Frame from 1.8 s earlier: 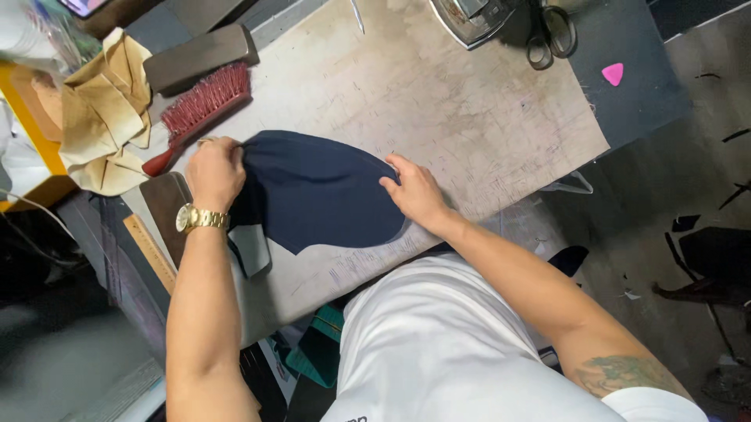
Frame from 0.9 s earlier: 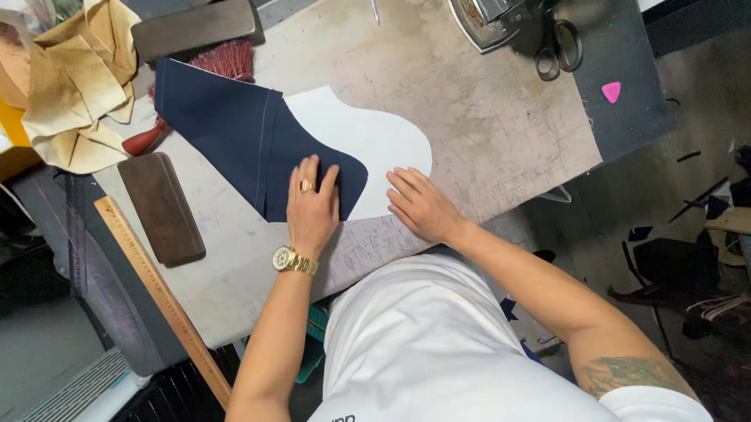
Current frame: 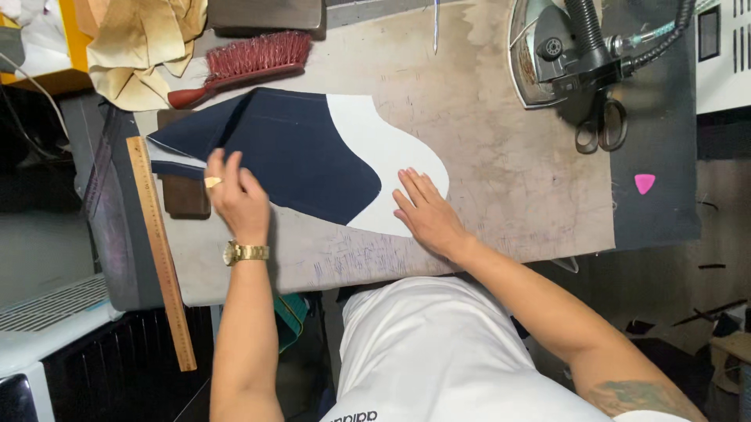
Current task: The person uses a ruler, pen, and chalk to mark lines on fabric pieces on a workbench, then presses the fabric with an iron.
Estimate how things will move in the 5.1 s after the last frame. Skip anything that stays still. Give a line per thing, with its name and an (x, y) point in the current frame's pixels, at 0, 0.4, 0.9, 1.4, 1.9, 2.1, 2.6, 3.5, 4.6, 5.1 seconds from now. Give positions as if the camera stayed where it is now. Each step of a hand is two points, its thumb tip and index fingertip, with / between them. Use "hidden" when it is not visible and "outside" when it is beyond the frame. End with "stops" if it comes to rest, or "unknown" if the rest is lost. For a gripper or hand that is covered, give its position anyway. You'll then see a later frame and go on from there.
navy fabric sleeve piece with white interfacing: (307, 158) (325, 154) stops
dark brown pressing block: (184, 188) (193, 169) (431, 193) (186, 243) (137, 243) (126, 241) (124, 245) (161, 237) (181, 235) (149, 239)
steam iron with black handle: (561, 53) (561, 53) (559, 49) (453, 181) (288, 171) (264, 186) (276, 171) (425, 181) (468, 206) (363, 148)
left hand: (240, 173)/(238, 155) (220, 187)/(179, 170) (405, 214)/(392, 192) (239, 245)/(212, 233) (225, 246)/(198, 238) (220, 243)/(195, 238) (218, 245)/(192, 241) (213, 245)/(191, 243) stops
right hand: (400, 209)/(400, 190) (499, 146)/(509, 126) (570, 23)/(580, 7) (456, 139)/(475, 156) (271, 159)/(304, 153) (234, 189)/(268, 173) (251, 159)/(292, 153) (418, 164)/(453, 170) (456, 190)/(478, 189) (355, 126)/(376, 139)

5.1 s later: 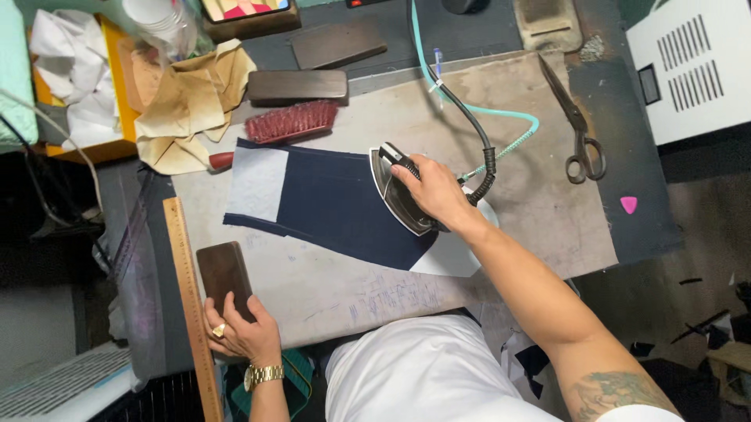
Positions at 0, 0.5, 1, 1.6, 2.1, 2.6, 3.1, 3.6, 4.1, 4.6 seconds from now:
dark brown pressing block: (225, 281) (193, 284) (226, 276) (364, 261) (363, 267) (350, 274) (442, 228) (423, 156) (498, 216) (288, 270)
steam iron with black handle: (406, 188) (267, 211) (373, 204) (524, 231) (457, 222) (440, 182) (534, 200) (547, 113) (557, 96) (562, 101)
left hand: (247, 294)/(231, 292) (249, 295)/(228, 292) (257, 290)/(226, 283) (345, 283)/(324, 272) (344, 284)/(321, 277) (343, 285)/(321, 277) (416, 257)/(405, 241) (406, 194)/(395, 175) (464, 253)/(459, 233) (277, 272)/(260, 264)
right hand: (395, 170)/(411, 181) (261, 199)/(279, 194) (354, 196)/(376, 186) (484, 258)/(489, 247) (415, 233)/(430, 216) (416, 165)/(440, 162) (514, 186)/(528, 178) (531, 79)/(546, 86) (538, 93)/(548, 73) (544, 140)/(557, 120)

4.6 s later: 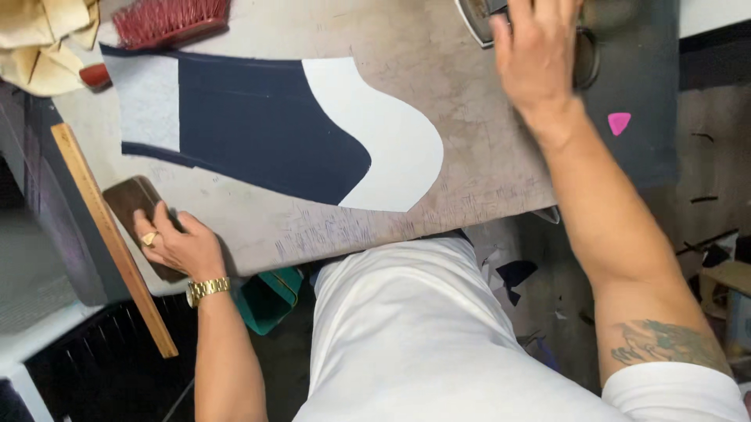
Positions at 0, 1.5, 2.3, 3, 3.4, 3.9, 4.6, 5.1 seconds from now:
navy fabric sleeve piece with white interfacing: (276, 129) hidden (289, 176) (287, 176) (356, 213) (251, 212) (257, 148) (271, 152)
right hand: (491, 35)/(507, 3) (420, 145)/(421, 131) (442, 212)/(439, 185) (448, 212)/(445, 192) (455, 211)/(433, 138) (397, 241)/(393, 230) (352, 217)/(348, 197) (414, 196)/(410, 186)

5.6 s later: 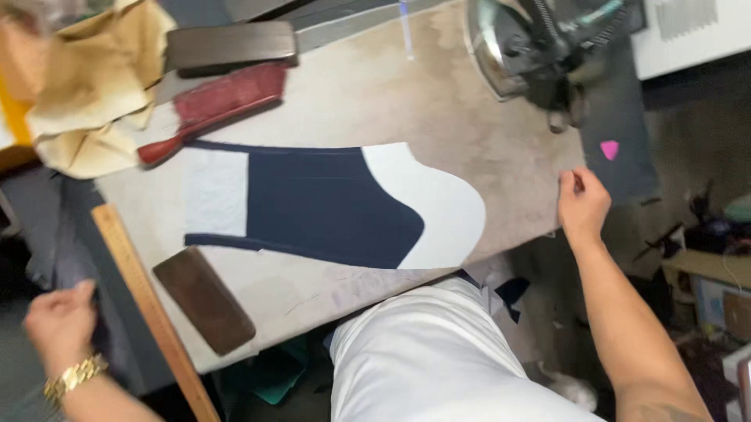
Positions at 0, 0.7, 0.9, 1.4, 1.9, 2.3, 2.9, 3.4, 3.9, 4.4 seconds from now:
clear plastic curved ruler: (53, 275) (301, 257) (344, 222) (312, 197) (354, 194) (352, 188) (342, 184) (348, 198) (354, 201) (338, 196)
blue ballpoint pen: (406, 28) (406, 28) (393, 17) (473, 204) (513, 259) (549, 116) (485, 161) (487, 221) (472, 216) (473, 210)
left hand: (95, 278)/(82, 292) (250, 309)/(230, 284) (311, 239)/(311, 218) (286, 211)/(284, 190) (362, 205)/(364, 188) (429, 210)/(400, 195) (398, 189)/(368, 180) (358, 216)/(328, 208) (294, 206)/(270, 191) (345, 204)/(322, 197)
right hand: (566, 177)/(566, 170) (466, 104)/(466, 105) (392, 36)/(400, 34) (451, 176)/(460, 187) (494, 269)/(477, 266) (519, 122)/(517, 117) (466, 165)/(465, 161) (478, 230)/(468, 230) (467, 220)/(461, 223) (461, 217)/(456, 219)

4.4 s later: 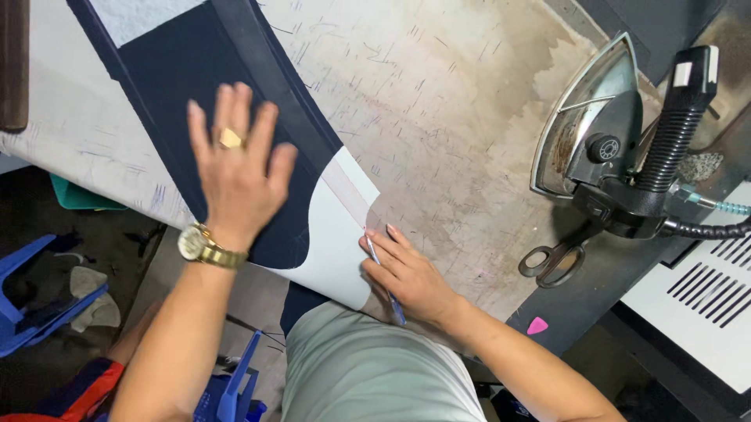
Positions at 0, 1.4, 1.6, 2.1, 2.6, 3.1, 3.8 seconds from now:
blue ballpoint pen: (385, 279) (408, 253) stops
left hand: (277, 134)/(260, 99) (351, 189)/(326, 142) (351, 189)/(326, 142) (349, 188)/(324, 142) (347, 186)/(326, 144) (345, 184)/(323, 142) (345, 183)/(322, 140)
right hand: (370, 271)/(364, 266) (389, 245)/(392, 239) stops

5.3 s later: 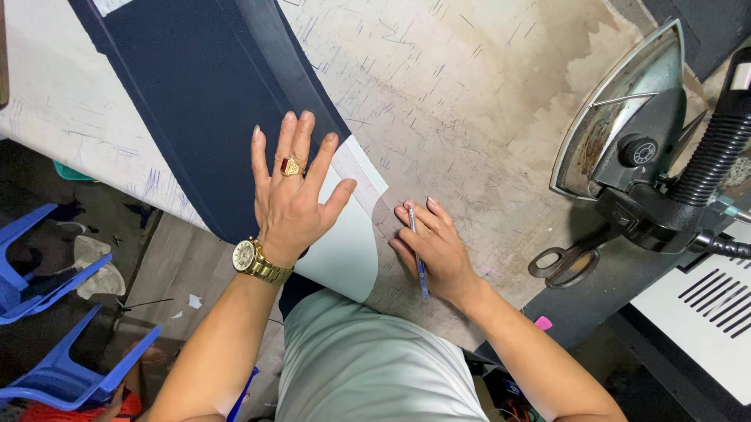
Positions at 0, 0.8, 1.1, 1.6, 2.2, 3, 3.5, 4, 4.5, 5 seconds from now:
clear plastic curved ruler: (305, 108) (308, 111) (307, 110) (307, 109) (309, 110) (314, 121) (313, 120) (315, 123) (318, 123) (320, 120)
blue ballpoint pen: (418, 253) (418, 254) (418, 254) (418, 253) (417, 253) (425, 144) (394, 148) (385, 166) (376, 129) (374, 132)
right hand: (391, 240)/(397, 231) (391, 239)/(397, 231) (392, 238)/(396, 230) (391, 237)/(397, 230) (393, 239)/(398, 233) (393, 146)/(392, 142) (368, 151)/(367, 147) (364, 169)/(356, 160) (358, 148)/(351, 145) (368, 169)/(378, 181)

